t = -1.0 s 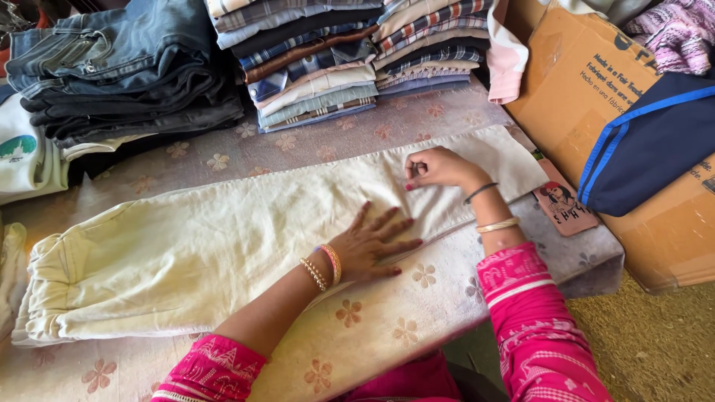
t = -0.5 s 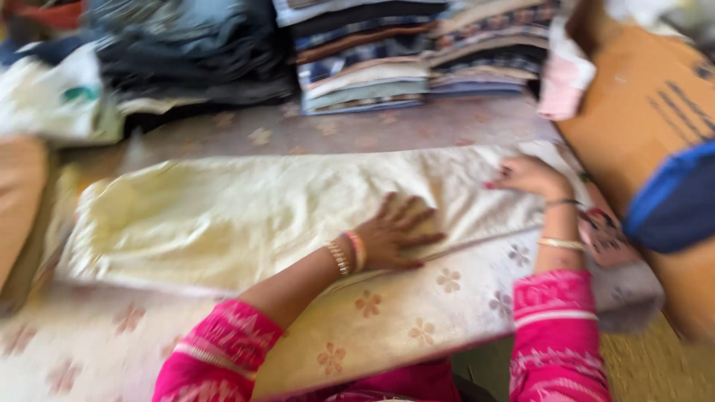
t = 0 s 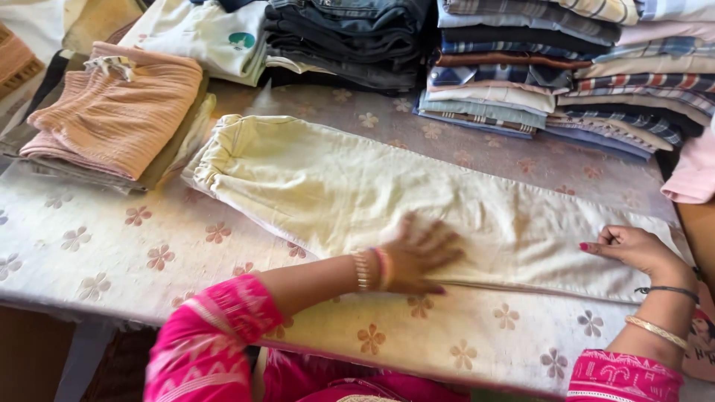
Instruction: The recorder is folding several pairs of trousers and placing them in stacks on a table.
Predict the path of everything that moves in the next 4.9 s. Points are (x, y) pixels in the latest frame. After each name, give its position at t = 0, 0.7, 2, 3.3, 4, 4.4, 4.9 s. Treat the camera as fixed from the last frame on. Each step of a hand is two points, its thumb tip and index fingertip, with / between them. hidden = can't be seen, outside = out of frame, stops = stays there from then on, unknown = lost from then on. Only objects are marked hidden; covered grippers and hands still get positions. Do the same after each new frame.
cream trousers: (419, 207) (423, 221) (427, 216) (430, 220) (421, 222) (413, 224) (408, 222)
left hand: (450, 294)/(465, 248) (287, 123)/(279, 130) (298, 177)/(278, 144) (411, 217)/(420, 189) (417, 209)/(429, 174) stops
right hand: (583, 248)/(605, 253) (579, 249)/(600, 252) (582, 247)/(603, 249) (488, 237)/(502, 239) (416, 293)/(429, 282) (492, 208)/(511, 177) (580, 216)/(599, 199)

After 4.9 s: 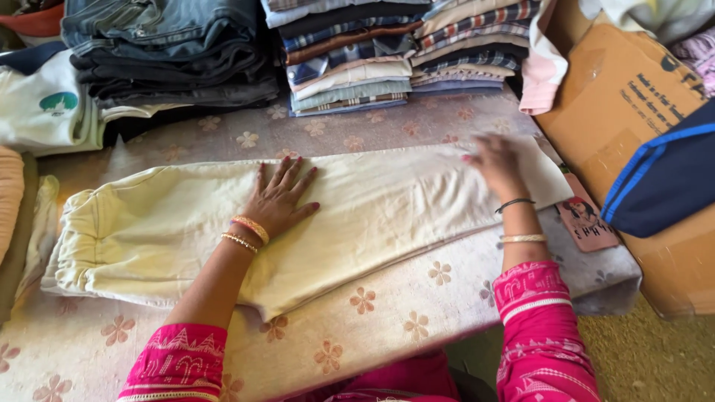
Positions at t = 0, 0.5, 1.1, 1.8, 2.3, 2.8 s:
cream trousers: (318, 223) (308, 219) (307, 219) (259, 222) (246, 233) (241, 233)
left hand: (318, 204)/(313, 165) (391, 294)/(409, 251) (396, 317)/(417, 291) (341, 206)/(316, 159) (263, 191)/(287, 167) (243, 206)/(261, 187)
right hand: (462, 156)/(472, 135) (519, 157)/(542, 150) (524, 151)/(546, 141) (460, 132)/(445, 128) (436, 146)/(427, 152) (403, 184)/(402, 170)

